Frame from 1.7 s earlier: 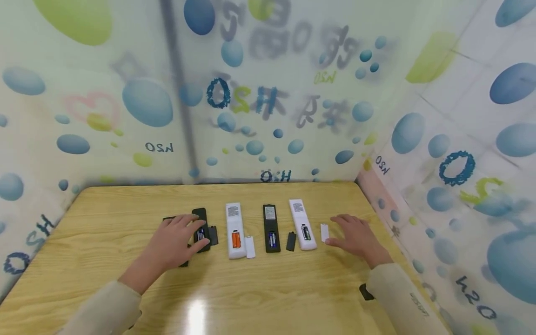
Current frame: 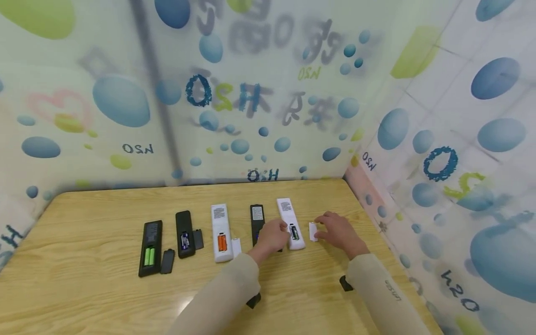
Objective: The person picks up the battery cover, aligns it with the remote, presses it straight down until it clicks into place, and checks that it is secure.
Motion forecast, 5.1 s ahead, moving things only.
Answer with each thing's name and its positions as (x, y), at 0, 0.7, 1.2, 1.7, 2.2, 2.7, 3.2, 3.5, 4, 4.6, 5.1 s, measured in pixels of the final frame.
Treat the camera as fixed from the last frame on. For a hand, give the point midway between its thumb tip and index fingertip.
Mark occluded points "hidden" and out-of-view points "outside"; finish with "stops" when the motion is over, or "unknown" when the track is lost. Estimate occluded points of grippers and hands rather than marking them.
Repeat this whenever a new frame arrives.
white remote with black batteries: (291, 223) (291, 224) (290, 222) (295, 219) (298, 219) (301, 223) (303, 222) (301, 214) (275, 204) (245, 221) (240, 242)
white battery cover: (313, 232) (313, 232) (313, 232) (313, 231) (314, 231) (315, 232) (316, 234) (315, 232) (301, 229) (272, 238) (262, 245)
left hand: (284, 230) (282, 226) (290, 231) (291, 233) (294, 232) (293, 222) (292, 220) (290, 216) (265, 211) (235, 225) (231, 246)
right hand: (311, 229) (310, 229) (309, 229) (308, 230) (310, 230) (311, 229) (311, 228) (310, 226) (296, 223) (267, 231) (257, 238)

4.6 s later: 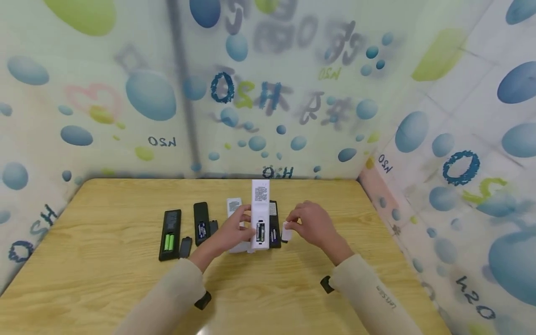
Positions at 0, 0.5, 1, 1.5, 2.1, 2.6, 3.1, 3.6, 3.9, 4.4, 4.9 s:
white remote with black batteries: (260, 215) (255, 235) (258, 239) stops
white battery cover: (286, 233) (277, 238) (275, 242) (262, 253) (259, 258) stops
left hand: (251, 218) (247, 237) (250, 244) stops
right hand: (282, 225) (272, 232) (270, 237) (257, 245) (252, 250) (252, 253) (254, 254) (254, 252) (254, 251) (261, 243) (260, 243)

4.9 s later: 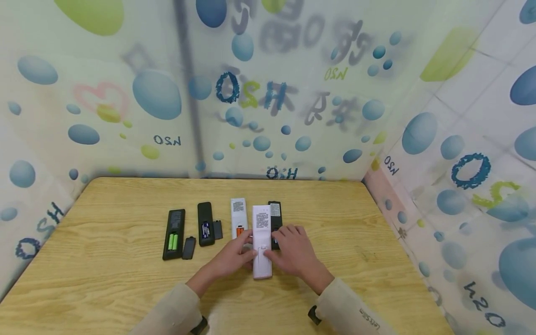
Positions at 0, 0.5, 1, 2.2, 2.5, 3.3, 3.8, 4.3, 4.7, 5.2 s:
white remote with black batteries: (262, 242) (262, 243) (262, 243) (261, 243) (263, 243) (263, 240) (266, 238) (279, 233) (297, 228) (312, 223)
white battery cover: (263, 262) (263, 262) (263, 262) (263, 262) (263, 262) (264, 260) (268, 258) (280, 253) (297, 249) (312, 244)
left hand: (254, 241) (254, 240) (255, 240) (254, 240) (255, 240) (254, 238) (259, 235) (270, 230) (287, 227) (302, 223)
right hand: (264, 244) (263, 245) (264, 248) (263, 249) (263, 249) (266, 242) (272, 238) (287, 235) (306, 230) (323, 228)

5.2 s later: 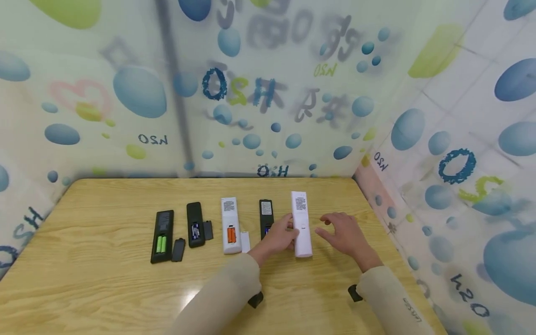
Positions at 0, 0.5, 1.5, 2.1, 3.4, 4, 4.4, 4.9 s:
white remote with black batteries: (301, 224) (307, 223) (308, 224) (294, 212) stops
left hand: (293, 221) (300, 223) (298, 229) (294, 225) (255, 220) (259, 221) (262, 219) (264, 224)
right hand: (314, 226) (319, 227) (318, 228) (311, 227) (280, 228) (277, 230) stops

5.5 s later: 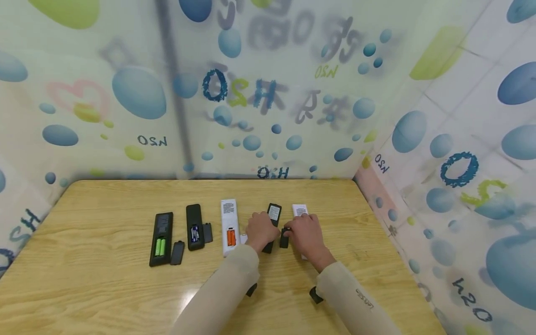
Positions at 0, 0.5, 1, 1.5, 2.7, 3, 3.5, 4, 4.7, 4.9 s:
black remote with white label: (271, 227) (272, 227) (272, 227) (270, 221) (247, 237) stops
black battery cover: (284, 238) (284, 238) (285, 239) (288, 236) (270, 248) (268, 251) (262, 253) (248, 258) stops
left hand: (267, 227) (267, 225) (267, 222) (266, 212) (239, 227) stops
right hand: (280, 232) (280, 230) (281, 231) (285, 228) (267, 240) (265, 242) (257, 244) (244, 247) (241, 249) (240, 253)

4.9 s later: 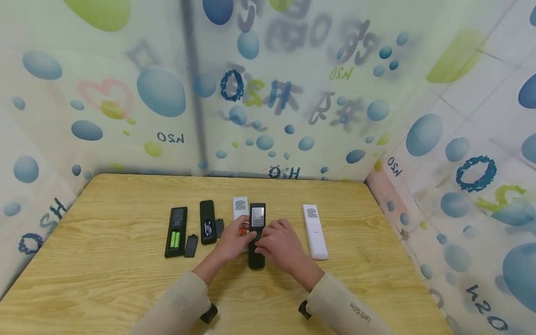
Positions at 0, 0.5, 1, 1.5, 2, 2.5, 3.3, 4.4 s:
right hand: (252, 248) (253, 250) (253, 248) (252, 247) (253, 245) (261, 240) (259, 243) (259, 245)

